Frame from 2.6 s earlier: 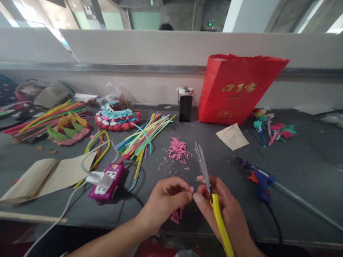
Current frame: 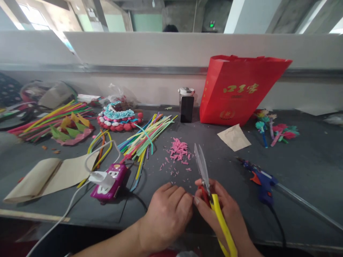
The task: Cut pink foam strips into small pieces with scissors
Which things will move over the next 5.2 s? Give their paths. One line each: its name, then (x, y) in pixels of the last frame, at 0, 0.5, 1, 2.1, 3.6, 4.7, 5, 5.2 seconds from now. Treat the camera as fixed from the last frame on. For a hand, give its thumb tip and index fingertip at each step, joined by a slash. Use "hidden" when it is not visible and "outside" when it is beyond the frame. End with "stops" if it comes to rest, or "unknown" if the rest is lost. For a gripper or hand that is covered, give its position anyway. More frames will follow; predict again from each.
scissors with yellow and red handles: (211, 195) (213, 194) (212, 198) (197, 197) (203, 196) (219, 193) (226, 191) (209, 195)
short pink foam strip: hidden (195, 201) (195, 204) (177, 173) (181, 174) hidden hidden hidden
short pink foam strip: hidden hidden hidden hidden hidden (195, 203) (191, 187) (186, 177)
left hand: (189, 200)/(188, 211) (194, 199)/(193, 206) (198, 209)/(195, 208) (183, 178)/(180, 182) (183, 179)/(181, 179) (195, 204)/(195, 209) (191, 187)/(189, 194) (185, 179)/(184, 185)
right hand: (197, 197)/(197, 186) (203, 194)/(199, 184) (202, 195)/(200, 185) (194, 197)/(192, 188) (194, 197)/(196, 189) (200, 197)/(201, 186) (206, 186)/(209, 178) (198, 193)/(201, 185)

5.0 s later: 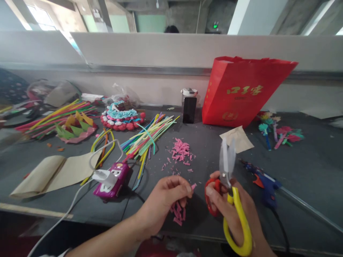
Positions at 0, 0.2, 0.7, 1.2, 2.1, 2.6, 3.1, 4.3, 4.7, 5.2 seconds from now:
scissors with yellow and red handles: (229, 193) (211, 196) (200, 197) (199, 198) (200, 201) (199, 200) (202, 201) (215, 191) (212, 193) (205, 189)
short pink foam strip: (193, 187) (188, 177) (182, 176) (182, 174) (184, 177) (182, 174) (182, 174) hidden hidden hidden
left hand: (194, 188)/(191, 195) (187, 179)/(186, 185) (184, 178)/(182, 183) (185, 181)/(183, 184) (185, 181)/(183, 183) (184, 181)/(181, 184) (184, 177)/(182, 183) (184, 222)/(189, 221) (185, 223)/(184, 224) (189, 226)/(186, 222)
right hand: (208, 187)/(211, 179) (200, 194)/(203, 186) (194, 200)/(196, 187) (194, 202)/(195, 189) (193, 201)/(194, 196) (193, 205)/(196, 193) (193, 202)/(196, 195) (202, 194)/(205, 188) (204, 195)/(208, 186) (202, 193)/(203, 184)

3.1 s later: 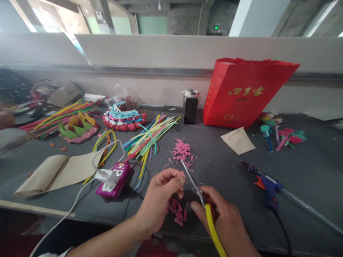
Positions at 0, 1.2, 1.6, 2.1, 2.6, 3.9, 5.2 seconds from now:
scissors with yellow and red handles: (204, 201) (216, 192) (213, 194) (207, 190) (208, 188) (215, 192) (218, 195)
left hand: (185, 178)/(183, 183) (185, 223)/(190, 222) (186, 224)/(185, 225) (190, 227)/(187, 223) (184, 213)/(185, 211) (200, 194)/(196, 173) (198, 200)/(198, 203)
right hand: (194, 202)/(197, 196) (204, 194)/(206, 189) (206, 196)/(209, 187) (203, 194)/(204, 185) (204, 190)/(204, 182) (201, 194)/(202, 179) (205, 194)/(203, 182)

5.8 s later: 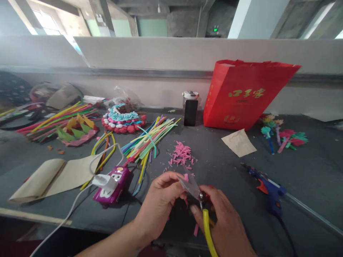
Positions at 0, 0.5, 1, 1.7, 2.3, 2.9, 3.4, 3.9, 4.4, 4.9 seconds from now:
scissors with yellow and red handles: (203, 204) (200, 206) (199, 207) (199, 207) (199, 208) (200, 210) (200, 211) (201, 211) (217, 200) (202, 206)
short pink foam strip: (186, 177) (185, 177) (183, 177) (183, 177) (183, 177) (184, 180) (184, 182) (188, 188) (191, 187) (187, 181)
left hand: (189, 184)/(186, 183) (186, 184)/(184, 184) (184, 182)/(183, 184) (185, 182)/(184, 186) (185, 183)/(182, 185) (185, 183)/(183, 185) (185, 184)/(183, 188) (188, 189)/(187, 190) (193, 193)/(189, 195) (189, 188)/(189, 193)
right hand: (197, 204)/(199, 190) (194, 207)/(198, 193) (192, 209)/(195, 195) (192, 211)/(194, 195) (193, 211)/(195, 194) (192, 214)/(194, 196) (191, 216)/(194, 198) (190, 215)/(191, 201) (197, 201)/(201, 192) (195, 210)/(198, 193)

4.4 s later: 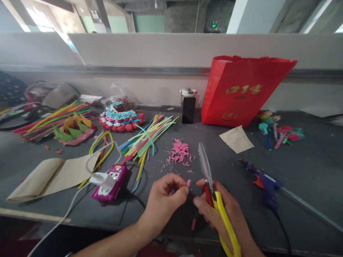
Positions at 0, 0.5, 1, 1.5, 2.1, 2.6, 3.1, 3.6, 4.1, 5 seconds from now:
scissors with yellow and red handles: (214, 195) (199, 202) (199, 202) (200, 203) (217, 195) (218, 193) (217, 193) (218, 195) (217, 201) (199, 205)
short pink foam strip: (189, 183) (184, 177) hidden hidden (195, 197) hidden hidden hidden hidden hidden
short pink foam strip: hidden hidden hidden hidden hidden hidden hidden (194, 202) (195, 207) (182, 176)
left hand: (190, 189)/(186, 191) (186, 184)/(186, 189) (187, 186)/(189, 190) (186, 188)/(187, 191) (190, 200)/(192, 207) (190, 202)/(193, 211) (195, 209)/(192, 213) (192, 198)/(194, 203) (191, 211)/(191, 212) (186, 182)/(183, 185)
right hand: (194, 197)/(198, 188) (192, 206)/(195, 189) (192, 204)/(195, 190) (193, 205)/(194, 193) (196, 198)/(200, 185) (201, 195)/(202, 184) (201, 196)/(201, 187) (202, 195)/(200, 185) (201, 199)/(201, 188) (191, 207)/(195, 192)

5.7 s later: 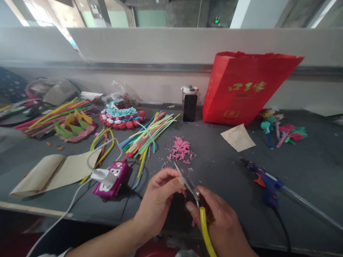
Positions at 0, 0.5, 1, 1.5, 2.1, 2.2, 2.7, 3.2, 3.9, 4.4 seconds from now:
left hand: (185, 179)/(182, 181) (185, 176)/(181, 179) (184, 177)/(181, 181) (185, 179)/(182, 179) (185, 178)/(182, 180) (184, 178)/(181, 180) (181, 175)/(178, 178) (181, 174)/(173, 172) (183, 177)/(176, 173) (186, 177)/(182, 176)
right hand: (192, 204)/(193, 192) (191, 204)/(195, 193) (192, 205)/(194, 193) (189, 210)/(192, 201) (189, 209)/(192, 202) (188, 210)/(191, 203) (192, 202)/(195, 195) (191, 202)/(197, 189) (191, 201)/(196, 189) (191, 202)/(195, 194)

